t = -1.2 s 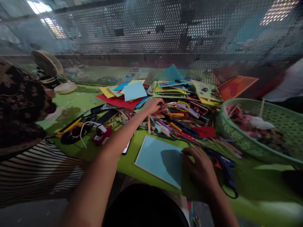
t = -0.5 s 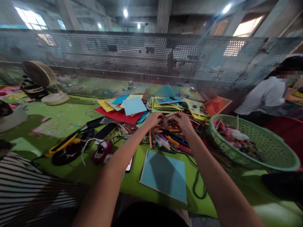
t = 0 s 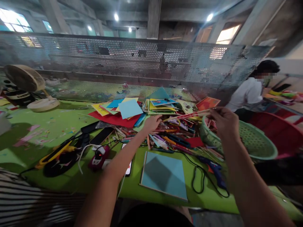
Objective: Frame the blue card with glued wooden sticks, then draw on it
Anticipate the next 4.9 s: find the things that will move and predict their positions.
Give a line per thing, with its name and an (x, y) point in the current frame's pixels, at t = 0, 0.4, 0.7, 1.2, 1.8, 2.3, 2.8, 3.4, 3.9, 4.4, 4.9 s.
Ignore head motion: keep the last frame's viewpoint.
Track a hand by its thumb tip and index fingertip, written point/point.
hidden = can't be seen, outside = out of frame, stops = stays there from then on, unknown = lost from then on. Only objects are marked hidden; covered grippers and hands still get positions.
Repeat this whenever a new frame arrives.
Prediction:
wooden stick: hidden (193, 119) (187, 127) (189, 133) (190, 143) (192, 157) (185, 160) (192, 154) (194, 159) (195, 164) (168, 176)
wooden stick: hidden (192, 119) (186, 127) (188, 133) (188, 144) (192, 158) (186, 161) (173, 140) (159, 142) stops
red and clear stick wrapper: hidden (185, 121) (183, 127) (185, 133) (186, 146) (154, 184) hidden hidden hidden hidden hidden
left hand: (164, 121)/(163, 117) (175, 125)/(175, 129) (164, 134)/(162, 129) (174, 136)/(174, 136) (176, 151)/(178, 157) (144, 191)/(148, 199) (149, 185)/(155, 170) (158, 149)/(159, 152) (158, 166)/(161, 158) (161, 186)/(162, 173) (156, 177)/(158, 180)

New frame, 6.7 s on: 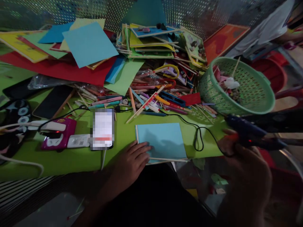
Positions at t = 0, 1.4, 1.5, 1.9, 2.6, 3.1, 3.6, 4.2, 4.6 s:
blue hot glue gun: (251, 134) (163, 132) (162, 131) (163, 131) (163, 131) (165, 131) (167, 131) (164, 133) (161, 133)
left hand: (147, 157)/(151, 157) (146, 163)/(148, 162) stops
right hand: (236, 143)/(227, 145) (157, 141)/(163, 143) (157, 141)/(162, 143) (157, 141)/(163, 144) (157, 141)/(164, 145) (161, 142)/(166, 145) (162, 142)/(168, 146) (160, 143)/(166, 147) (158, 142)/(164, 147)

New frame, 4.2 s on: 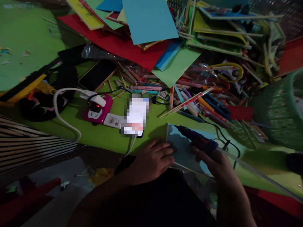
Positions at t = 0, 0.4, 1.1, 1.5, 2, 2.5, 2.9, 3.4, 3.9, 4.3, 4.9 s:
blue hot glue gun: (200, 139) (197, 138) (198, 139) (199, 139) (206, 142) (205, 141) (204, 141) (209, 142) (210, 143) (207, 143) (210, 143)
right hand: (193, 149)/(196, 155) (190, 147)/(195, 154) (190, 147)/(196, 154) (191, 148)/(196, 154) (197, 150)/(202, 159) unknown

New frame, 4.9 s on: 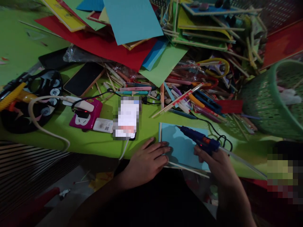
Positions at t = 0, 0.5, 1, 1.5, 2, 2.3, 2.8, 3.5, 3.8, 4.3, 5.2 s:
blue hot glue gun: (203, 139) (208, 141) (204, 140) (205, 140) (204, 140) (210, 142) (208, 142) (210, 142) (211, 142) (218, 144) (215, 143)
right hand: (195, 148)/(200, 160) (200, 148)/(196, 146) (197, 148)/(198, 153) (197, 148)/(202, 158) (197, 148)/(202, 156) (202, 149)/(205, 155) (200, 149)/(202, 152) (203, 149)/(208, 160) (203, 149)/(209, 162) (210, 152)/(213, 160) (207, 150)/(212, 160)

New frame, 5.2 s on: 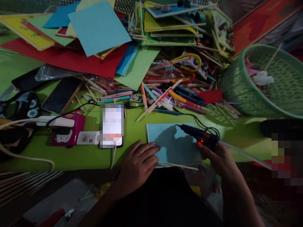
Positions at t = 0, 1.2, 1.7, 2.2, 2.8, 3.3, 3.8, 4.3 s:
blue hot glue gun: (203, 136) (211, 136) (210, 136) (215, 136) (211, 137) (213, 136) (223, 137) (222, 137)
right hand: (196, 144)/(203, 152) (203, 145)/(205, 149) (201, 144)/(204, 149) (205, 144)/(207, 149) (201, 144)/(209, 155) (204, 143)/(210, 154) (210, 143)/(218, 156) (210, 143)/(216, 155)

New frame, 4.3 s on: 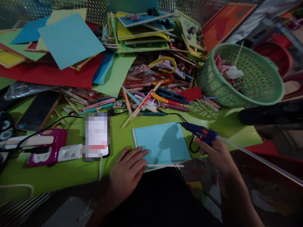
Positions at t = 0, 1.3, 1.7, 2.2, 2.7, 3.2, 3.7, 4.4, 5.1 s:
wooden stick: (162, 165) (162, 165) (162, 165) (162, 165) (162, 165) (169, 137) (165, 138) (156, 128) (155, 129)
blue hot glue gun: (202, 132) (202, 133) (200, 133) (216, 129) (226, 118) (220, 123) stops
left hand: (144, 164)/(148, 165) (143, 164)/(147, 166) (143, 164)/(147, 166) (144, 164)/(147, 165) (143, 165)/(149, 164) (152, 145)/(153, 144) (155, 144)/(155, 142) (139, 148)/(142, 144) (139, 145)/(141, 138)
right hand: (195, 139)/(202, 150) (194, 140)/(200, 149) (191, 140)/(199, 150) (206, 134)/(208, 145) (224, 119)/(222, 128) (225, 130)/(223, 126) (179, 136)/(173, 135) (171, 129)/(167, 128) (170, 128)/(165, 128)

